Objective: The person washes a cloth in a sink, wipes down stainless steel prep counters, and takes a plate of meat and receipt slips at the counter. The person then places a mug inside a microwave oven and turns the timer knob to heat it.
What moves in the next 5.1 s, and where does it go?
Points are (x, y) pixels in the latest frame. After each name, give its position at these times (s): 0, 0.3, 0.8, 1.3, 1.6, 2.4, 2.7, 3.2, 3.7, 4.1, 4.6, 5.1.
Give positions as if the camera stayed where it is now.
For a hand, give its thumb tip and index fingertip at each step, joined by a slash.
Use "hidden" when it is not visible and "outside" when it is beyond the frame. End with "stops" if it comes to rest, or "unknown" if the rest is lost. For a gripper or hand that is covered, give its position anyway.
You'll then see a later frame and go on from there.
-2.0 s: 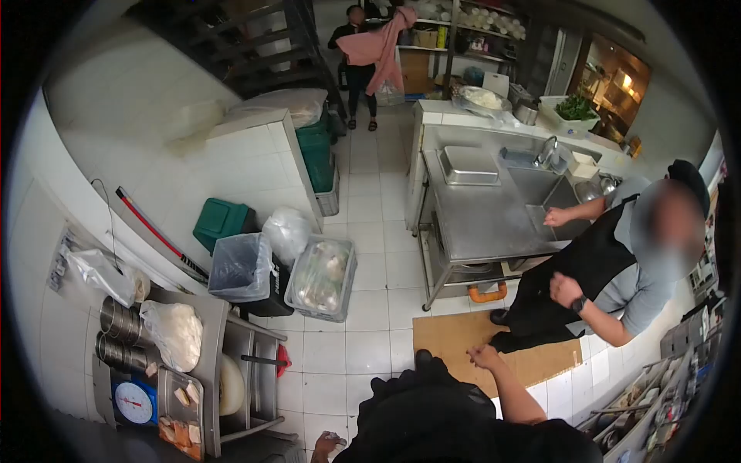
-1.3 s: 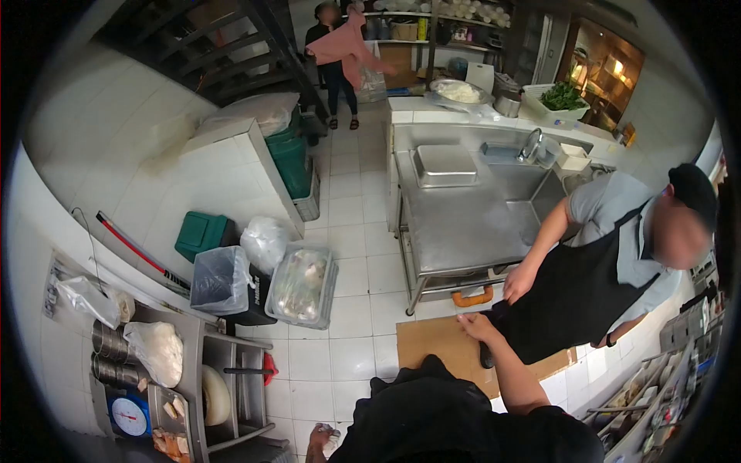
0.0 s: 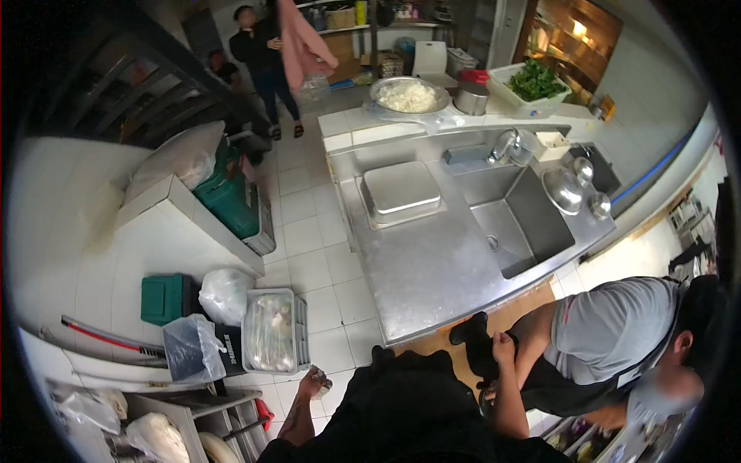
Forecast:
white cloth: (321, 383) (313, 383) (321, 380) (317, 351) (358, 337) (496, 219) (493, 209) (492, 177) (482, 186) (502, 178) (491, 218) hidden
left hand: (323, 375)/(321, 373) (320, 375)/(322, 369) (323, 374)/(326, 372) (320, 340)/(307, 335) (358, 326)/(341, 324) (491, 210)/(491, 209) (492, 199)/(490, 198) (494, 162)/(499, 166) (497, 183)/(486, 176) (505, 178)/(498, 179) (507, 225)/(491, 222) (441, 298)/(432, 286)
right hand: (496, 328)/(495, 333) (501, 343)/(502, 349) (506, 350)/(499, 358) (535, 287)/(532, 291) (535, 260)/(534, 262) (490, 181)/(493, 166) (492, 166)/(488, 164) (502, 168)/(499, 167) (496, 171)/(495, 167) (499, 169)/(498, 170) (486, 200)/(487, 205) (505, 261)/(508, 260)

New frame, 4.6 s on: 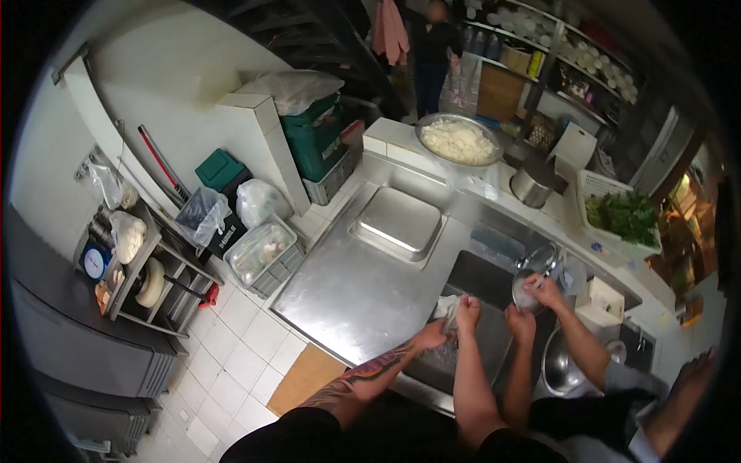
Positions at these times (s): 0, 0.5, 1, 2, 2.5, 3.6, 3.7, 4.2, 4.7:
white cloth: (447, 311) hidden hidden hidden (428, 358) (494, 305) (492, 304) (496, 305) (503, 309)
left hand: (452, 330)/(447, 316) (333, 322)/(335, 307) (327, 321)/(326, 309) (327, 321)/(326, 308) (330, 322)/(330, 310) (387, 318)/(389, 310) (418, 323)/(423, 316) (477, 313)/(480, 309) (524, 294)/(517, 288)
right hand: (465, 293)/(463, 300) (434, 364)/(440, 365) (419, 368)/(421, 370) (419, 365)/(420, 368) (453, 347)/(450, 353) (527, 277)/(529, 272) (520, 273)/(524, 267) (510, 283)/(519, 266) (528, 286)/(528, 285)

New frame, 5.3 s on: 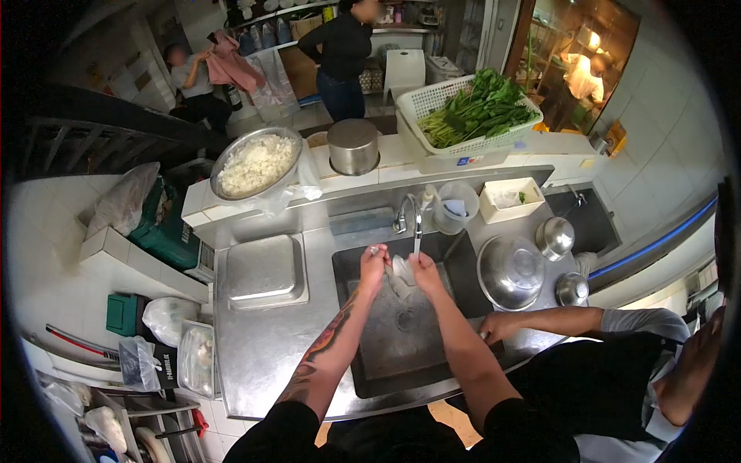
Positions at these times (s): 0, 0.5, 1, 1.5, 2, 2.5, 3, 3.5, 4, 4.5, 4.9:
white cloth: (399, 279) (399, 289) (399, 287) (396, 291) (393, 298) (398, 293) (398, 288) (409, 273) (443, 263) (409, 278) (421, 274)
left hand: (387, 247)/(388, 246) (399, 250)/(397, 253) (400, 249)/(398, 252) (399, 259)/(395, 262) (394, 253)/(391, 257) (400, 250)/(398, 252) (398, 244)/(398, 240) (416, 288)/(415, 265) (401, 286)/(398, 274) (420, 281)/(416, 255) (410, 278)/(406, 262)
right hand: (410, 251)/(407, 259) (402, 249)/(401, 251) (410, 244)/(408, 250) (407, 247)/(403, 252) (398, 259)/(398, 263) (409, 247)/(408, 243) (400, 250)/(395, 245) (411, 245)/(406, 253) (486, 209)/(474, 216) (405, 245)/(405, 249) (441, 229)/(436, 235)

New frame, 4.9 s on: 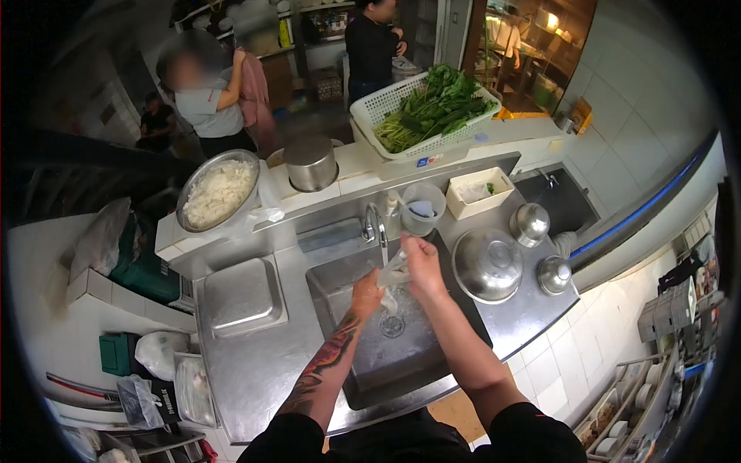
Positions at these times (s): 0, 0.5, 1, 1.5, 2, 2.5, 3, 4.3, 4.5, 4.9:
white cloth: (393, 281) (387, 287) (392, 277) (423, 261) (387, 273) (434, 258) (394, 298) (378, 269) (364, 274) (390, 277)
left hand: (384, 286)/(378, 271) (382, 292)/(375, 277) (388, 283)/(385, 262) (369, 305)/(366, 299) (396, 287)/(389, 260) (378, 287)/(375, 276) (395, 299)/(387, 272) (386, 271)/(385, 259) (347, 267)/(348, 263) (366, 262)/(380, 257)
right hand: (405, 235)/(400, 242) (400, 242)/(394, 248) (395, 242)/(391, 254) (469, 196)/(461, 213) (386, 252)/(381, 263) (491, 195)/(483, 219) (392, 255)/(388, 257) (370, 286)/(370, 269) (381, 269)/(382, 251) (405, 284)/(399, 270)

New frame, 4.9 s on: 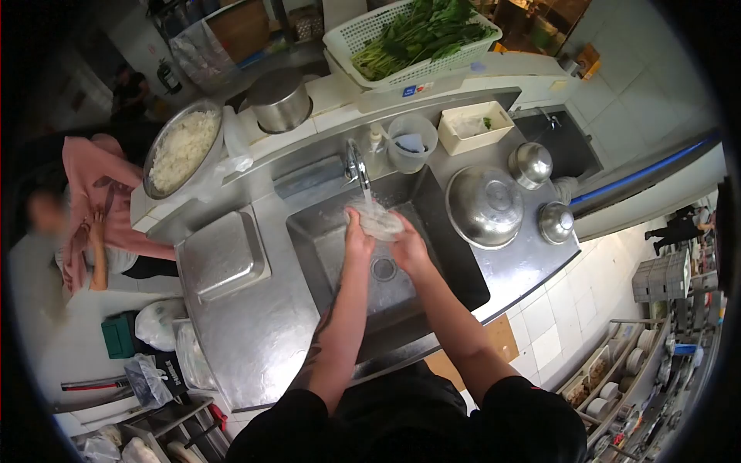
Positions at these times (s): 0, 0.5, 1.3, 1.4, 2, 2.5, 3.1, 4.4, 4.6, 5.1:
white cloth: (376, 221) (369, 224) (367, 222) (347, 215) (365, 222) (350, 223) (368, 216) (365, 222) (363, 223) (374, 215)
left hand: (349, 205)/(364, 198) (357, 211)/(368, 210) (377, 226)/(376, 221) (365, 202)/(361, 204) (351, 194)/(369, 200) (342, 208)/(345, 209) (349, 198)/(358, 197) (339, 210)/(362, 204) (343, 211)/(364, 206) (353, 192)/(369, 188)
right hand: (393, 229)/(386, 213) (391, 191)/(377, 192) (378, 191)/(366, 196) (388, 185)/(376, 189) (373, 189)/(378, 199) (366, 199)/(369, 194) (378, 196)/(387, 189) (384, 196)/(388, 194) (389, 197)/(390, 195) (395, 190)/(394, 189)

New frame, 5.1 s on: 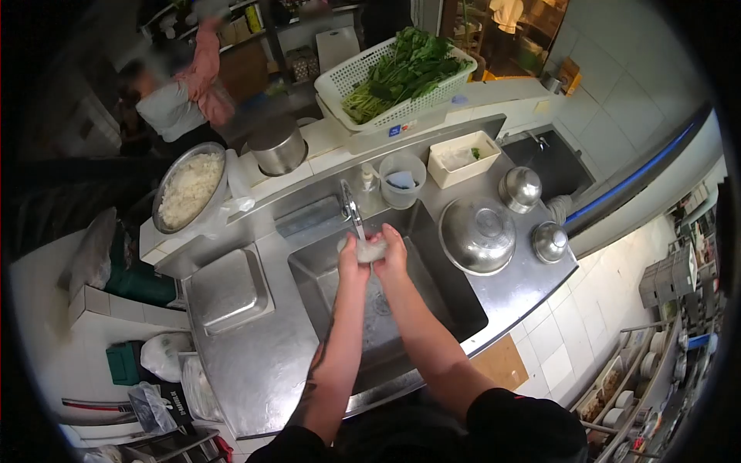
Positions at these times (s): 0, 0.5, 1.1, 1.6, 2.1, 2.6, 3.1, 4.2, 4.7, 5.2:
white cloth: (368, 250) (376, 263) (369, 245) (359, 254) (360, 252) (393, 292) (363, 290) (368, 316) (367, 328) (576, 346)
left hand: (348, 229)/(363, 225) (385, 278)/(388, 272) (362, 226)/(363, 231) (349, 238)/(347, 236) (345, 221)/(346, 218) (398, 285)/(396, 278) (372, 283)/(367, 284) (383, 311)/(374, 309) (385, 316)/(383, 312) (375, 325)/(368, 320)
right hand: (387, 226)/(386, 224) (383, 231)/(357, 244) (387, 219)/(376, 228) (366, 227)/(364, 227) (374, 252)/(371, 248) (401, 266)/(380, 274) (384, 257)/(375, 262) (335, 337)/(341, 339) (340, 342)/(332, 336) (572, 345)/(569, 347)

